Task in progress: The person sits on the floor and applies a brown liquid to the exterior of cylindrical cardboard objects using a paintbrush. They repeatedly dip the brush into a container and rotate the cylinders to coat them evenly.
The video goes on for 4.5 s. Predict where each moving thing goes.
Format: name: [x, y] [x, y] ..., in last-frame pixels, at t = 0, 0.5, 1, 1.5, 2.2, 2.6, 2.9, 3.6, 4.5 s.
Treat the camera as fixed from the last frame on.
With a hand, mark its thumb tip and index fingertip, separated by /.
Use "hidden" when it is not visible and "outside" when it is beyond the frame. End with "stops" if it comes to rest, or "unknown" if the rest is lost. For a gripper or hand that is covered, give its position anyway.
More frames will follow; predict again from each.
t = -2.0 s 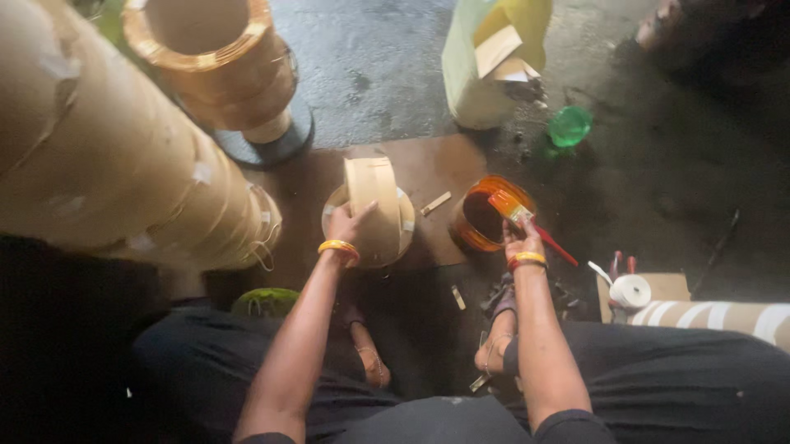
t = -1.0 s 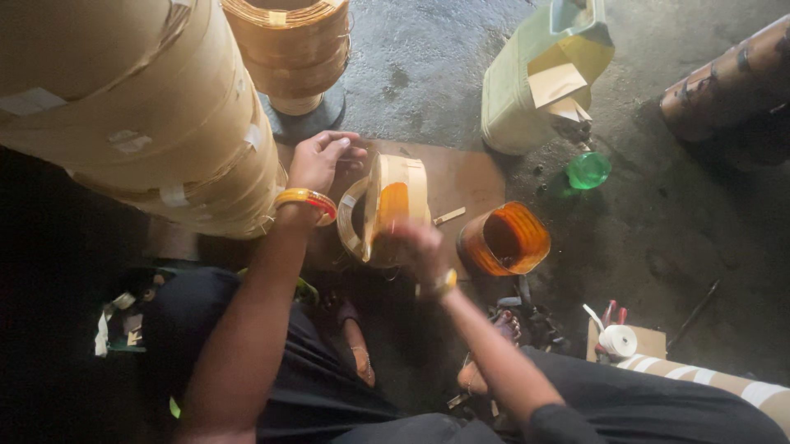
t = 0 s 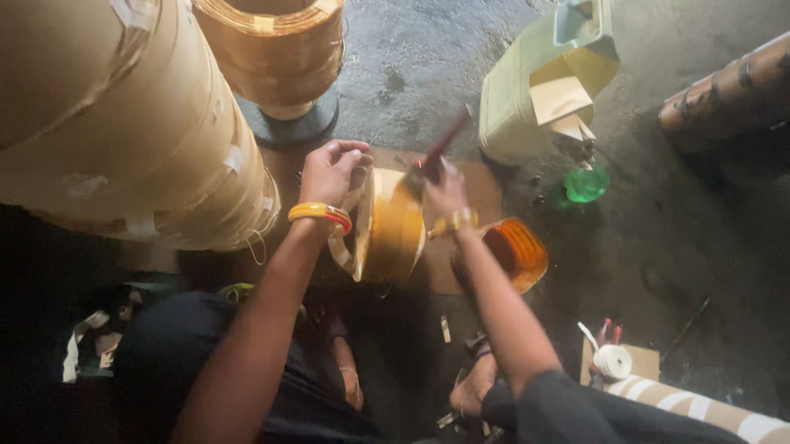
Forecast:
red-handled paintbrush: [434, 153] [393, 230] [423, 143] [427, 241] [503, 242] [528, 255] [421, 220] [426, 128] [439, 144]
left hand: [358, 154]/[367, 150] [356, 132]/[365, 125] [347, 164]/[339, 156] [382, 158]/[391, 177] [354, 195]/[378, 229] [321, 140]/[327, 139] [328, 133]/[335, 126] [326, 137]/[330, 130] [352, 175]/[354, 171]
right hand: [412, 177]/[414, 160] [380, 227]/[381, 224] [403, 166]/[403, 152] [418, 236]/[412, 229] [490, 239]/[499, 234] [522, 241]/[525, 234] [410, 218]/[409, 202] [399, 143]/[411, 129] [410, 167]/[415, 162]

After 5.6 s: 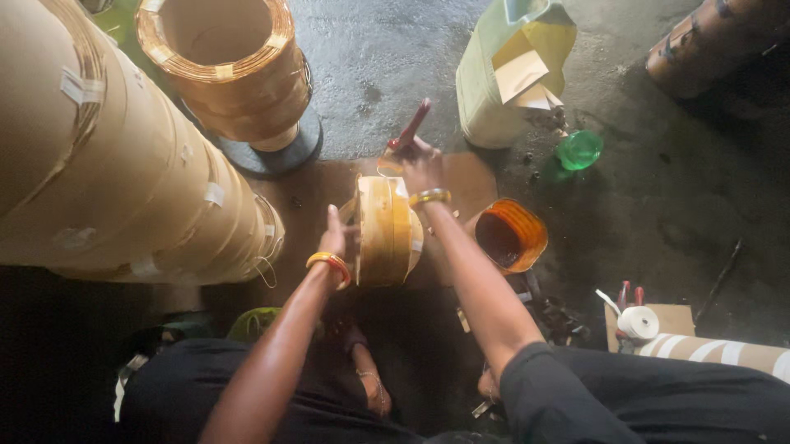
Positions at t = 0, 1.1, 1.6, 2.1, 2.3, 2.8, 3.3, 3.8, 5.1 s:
red-handled paintbrush: [406, 136] [400, 247] [422, 171] [453, 301] [529, 235] [553, 241] [423, 189] [415, 150] [427, 205]
left hand: [328, 201]/[354, 214] [348, 177]/[367, 198] [372, 211]/[387, 211] [378, 193]/[364, 172] [403, 210]/[398, 186] [334, 185]/[349, 177] [316, 182]/[316, 170] [318, 179]/[319, 167] [368, 208]/[384, 220]
right hand: [395, 153]/[393, 145] [385, 228]/[387, 220] [412, 191]/[414, 179] [444, 290]/[441, 281] [509, 232]/[518, 229] [532, 228]/[541, 225] [403, 191]/[405, 182] [395, 179]/[398, 168] [407, 213]/[410, 200]

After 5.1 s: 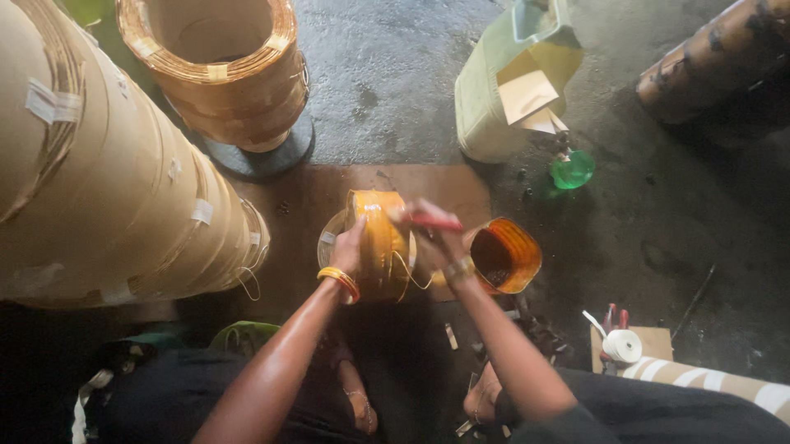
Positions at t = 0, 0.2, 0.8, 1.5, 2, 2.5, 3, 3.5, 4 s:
red-handled paintbrush: [423, 220] [474, 242] [349, 257] [408, 221] [389, 303] [432, 291] [494, 251] [528, 265] [431, 201]
paper-wrapped cylindrical coil: [379, 244] [373, 243] [344, 246] [348, 247] [348, 243] [352, 243] [374, 232] [368, 236] [352, 254]
left hand: [360, 218]/[376, 230] [350, 215]/[365, 226] [290, 223]/[309, 221] [293, 225]/[312, 227] [293, 220]/[312, 218] [294, 215]/[314, 213] [387, 254]/[374, 232] [372, 294]/[379, 265] [293, 191]/[267, 156]
right hand: [401, 226]/[405, 213] [452, 254]/[456, 241] [337, 261]/[338, 255] [387, 222]/[388, 215] [367, 297]/[372, 295] [415, 287]/[421, 284] [487, 244]/[491, 241] [507, 263]/[515, 257] [413, 202]/[418, 197]

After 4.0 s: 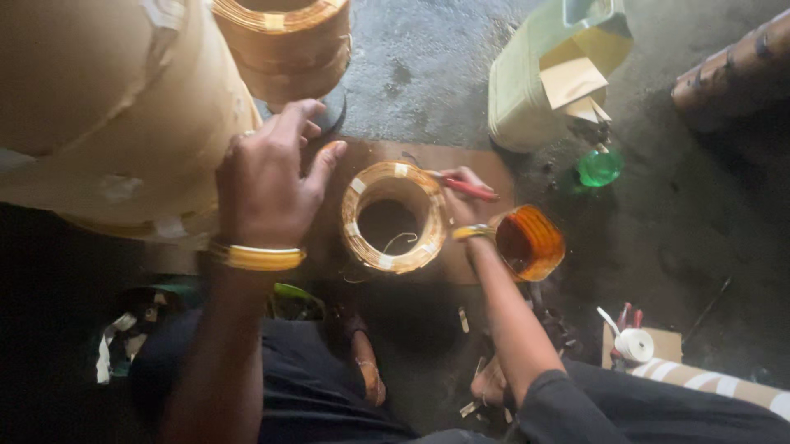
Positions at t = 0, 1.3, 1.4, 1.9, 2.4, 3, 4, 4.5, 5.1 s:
red-handled paintbrush: [457, 184] [413, 289] [415, 294] [431, 290] [370, 279] [467, 334] [503, 225] [514, 238] [564, 271]
paper-wrapped cylindrical coil: [394, 217] [395, 215] [393, 211] [387, 198] [363, 167] [402, 205] [399, 222] stops
paper-wrapped cylindrical coil: [411, 230] [411, 230] [411, 230] [411, 230] [399, 227] [460, 352] [436, 214] stops
left hand: [344, 148]/[322, 110] [377, 220]/[376, 226] [382, 245]/[381, 246] [393, 243]/[390, 230] [361, 162]/[357, 157] [412, 246]/[414, 232] [392, 200]/[388, 161] [417, 162]/[403, 144] [377, 158]/[364, 142]
right hand: [438, 183]/[444, 179] [409, 286]/[411, 280] [406, 297]/[407, 288] [427, 302]/[423, 288] [367, 280]/[382, 276] [457, 344]/[455, 332] [490, 231]/[487, 225] [507, 232]/[510, 228] [561, 253]/[565, 252]

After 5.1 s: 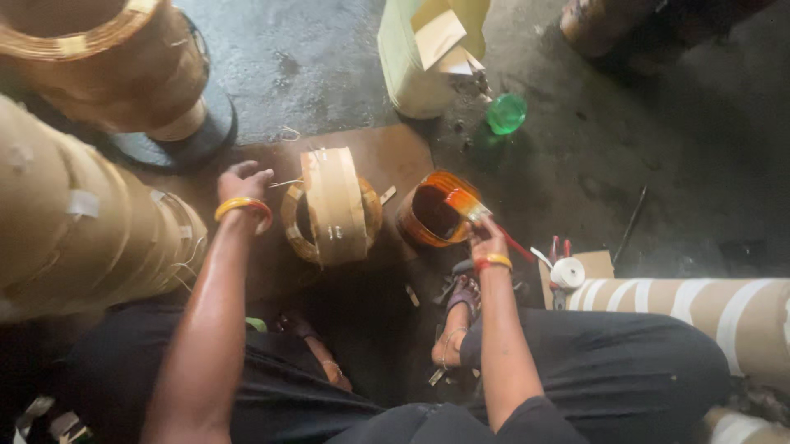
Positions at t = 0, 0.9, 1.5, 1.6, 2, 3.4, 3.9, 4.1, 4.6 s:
red-handled paintbrush: [489, 223] [347, 304] [377, 280] [376, 306] [370, 137] [354, 218] [456, 196] [432, 207] [475, 214]
paper-wrapped cylindrical coil: [333, 206] [333, 206] [333, 206] [333, 206] [333, 206] [343, 200] [342, 213] [348, 251] [337, 203]
left hand: [274, 160]/[257, 147] [241, 147]/[227, 137] [239, 147]/[226, 137] [239, 147]/[227, 138] [244, 144]/[232, 133] [274, 153]/[293, 172] [321, 199]/[334, 189] [285, 209]/[341, 215] [292, 181]/[324, 179]
right hand: [482, 207]/[485, 205] [346, 284]/[338, 276] [366, 249]/[360, 240] [369, 282]/[361, 272] [367, 162]/[371, 151] [352, 218]/[347, 214] [442, 196]/[447, 192] [420, 209]/[423, 204] [466, 200]/[468, 196]

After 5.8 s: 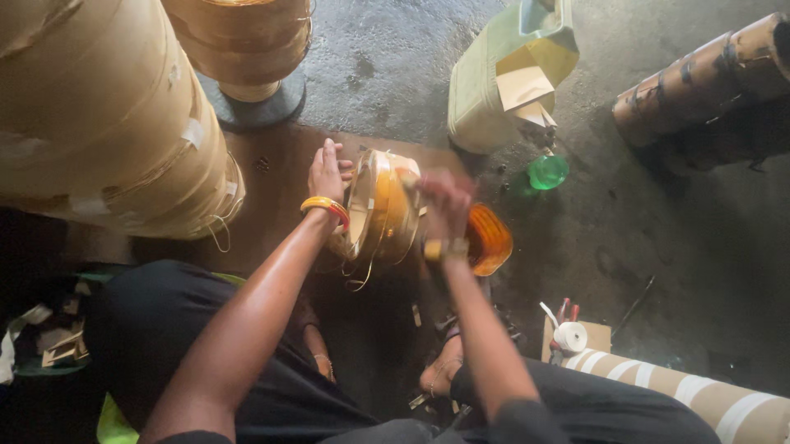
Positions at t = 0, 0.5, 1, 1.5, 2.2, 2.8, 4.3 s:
red-handled paintbrush: [434, 187] [445, 178] [401, 176] [428, 127] [500, 230] [512, 246] [429, 125]
left hand: [327, 140]/[341, 146] [332, 153]/[344, 160] [328, 145]/[335, 151] [338, 150]/[344, 164] [379, 157]/[381, 174] [358, 178]/[388, 204] [358, 148]/[379, 175]
right hand: [425, 187]/[423, 178] [428, 190]/[433, 177] [397, 184]/[399, 175] [406, 154]/[413, 140] [464, 242]/[470, 232] [496, 232]/[501, 231] [423, 147]/[418, 136]

